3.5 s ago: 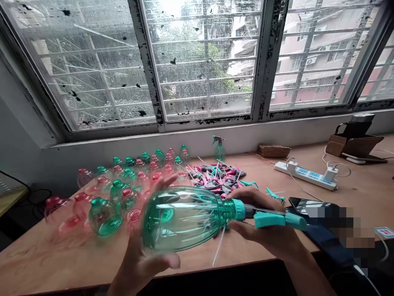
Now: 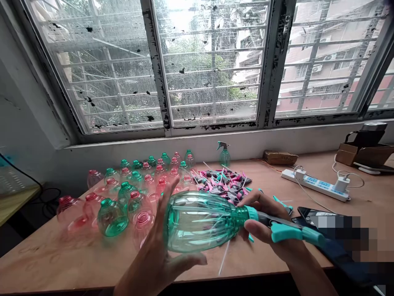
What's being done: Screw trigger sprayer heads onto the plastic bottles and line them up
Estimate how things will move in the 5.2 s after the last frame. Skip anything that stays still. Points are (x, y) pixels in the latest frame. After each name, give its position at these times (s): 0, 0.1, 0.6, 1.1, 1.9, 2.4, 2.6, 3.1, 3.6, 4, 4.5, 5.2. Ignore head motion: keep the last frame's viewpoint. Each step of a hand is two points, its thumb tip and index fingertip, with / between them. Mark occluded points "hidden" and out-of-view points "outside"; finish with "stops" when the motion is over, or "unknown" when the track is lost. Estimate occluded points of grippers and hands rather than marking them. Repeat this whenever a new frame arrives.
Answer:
green translucent bottle: (203, 221) (205, 219) (198, 214) (198, 214) (201, 217) (203, 219) (201, 215) (199, 207) (200, 210) stops
teal and grey sprayer head: (282, 228) (284, 225) (272, 229) (272, 225) (281, 229) (283, 226) (278, 228) (272, 225) (270, 218) (269, 218) (270, 216) (266, 221)
left hand: (204, 254)/(171, 186) (200, 241)/(172, 186) (197, 235)/(175, 184) (199, 239)/(172, 182) (190, 235)/(167, 188) (192, 234)/(169, 188) (196, 235)/(167, 186) (191, 225)/(167, 184) (198, 233)/(170, 181) (196, 230)/(170, 182) (194, 231)/(171, 182) (198, 235)/(176, 183)
right hand: (243, 225)/(242, 212) (244, 222)/(242, 210) (233, 227)/(237, 212) (237, 236)/(237, 212) (238, 227)/(242, 212) (242, 229)/(243, 212) (235, 227)/(240, 210) (232, 221)/(237, 208) (233, 220)/(237, 206) (233, 218)/(237, 206) (235, 217)/(238, 206) (231, 220)/(237, 207)

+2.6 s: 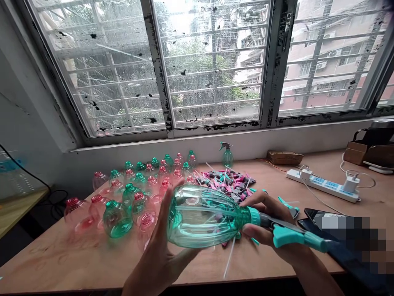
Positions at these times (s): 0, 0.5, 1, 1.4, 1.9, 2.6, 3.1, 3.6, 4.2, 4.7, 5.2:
green translucent bottle: (204, 216) (202, 208) (204, 211) (203, 212) (204, 213) (203, 213) (208, 226) (216, 241) stops
teal and grey sprayer head: (284, 230) (277, 226) (276, 220) (274, 219) (276, 218) (271, 223) (261, 228) (261, 240) (259, 242) stops
left hand: (200, 237)/(170, 187) (194, 226)/(170, 185) (202, 234)/(173, 183) (200, 232)/(173, 183) (197, 233)/(174, 184) (202, 236)/(179, 184) (203, 251)/(188, 201) (209, 265)/(195, 217) (210, 272)/(197, 219) (208, 273)/(194, 220) (208, 268)/(193, 219)
right hand: (239, 229)/(244, 211) (236, 222)/(241, 209) (238, 222)/(241, 207) (237, 220)/(241, 207) (239, 218)/(242, 207) (235, 221)/(241, 208) (236, 232)/(241, 226) (241, 245)/(241, 238) (241, 246)/(242, 242) stops

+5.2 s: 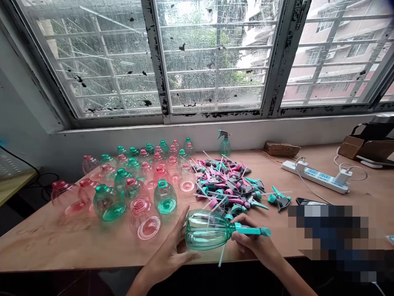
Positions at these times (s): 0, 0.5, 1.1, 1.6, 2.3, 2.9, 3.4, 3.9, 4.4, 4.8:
left hand: (199, 252)/(187, 205) (199, 252)/(187, 205) (198, 253)/(190, 206) (199, 255)/(190, 207) (198, 254)/(194, 210) (197, 251)/(196, 212) (199, 255)/(193, 213) (197, 256)/(194, 212) (197, 257)/(192, 210) (199, 256)/(191, 207)

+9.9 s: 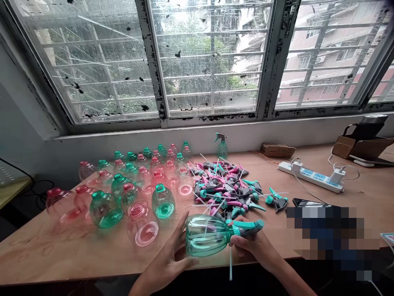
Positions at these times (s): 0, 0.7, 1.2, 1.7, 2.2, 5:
green translucent bottle: (207, 235) (207, 236) (213, 252) (209, 255) (203, 255) (219, 148)
teal and grey sprayer head: (247, 229) (248, 230) (256, 230) (257, 238) (261, 262) (218, 137)
left hand: (196, 258)/(187, 212) (195, 262)/(189, 212) (195, 270)/(190, 229) (191, 246)/(190, 213) (188, 291)/(181, 224) (180, 201)/(182, 187)
right hand: (229, 238)/(232, 232) (230, 237)/(232, 231) (240, 239)/(240, 242) (238, 251)/(234, 251) (239, 272)/(229, 252) (227, 142)/(229, 138)

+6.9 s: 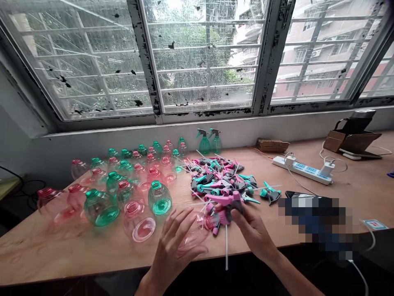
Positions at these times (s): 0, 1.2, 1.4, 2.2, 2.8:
pink translucent bottle: (190, 233) (198, 228) (200, 228) stops
pink and grey sprayer head: (228, 204) (242, 220) stops
left hand: (202, 248)/(196, 216) (198, 246)/(181, 205) (195, 239)/(182, 204) (193, 251)/(185, 206) (191, 251)/(186, 207)
right hand: (235, 209)/(222, 210) (225, 232)/(225, 224) (224, 233)/(224, 221) (226, 232)/(226, 224) (226, 230)/(226, 224)

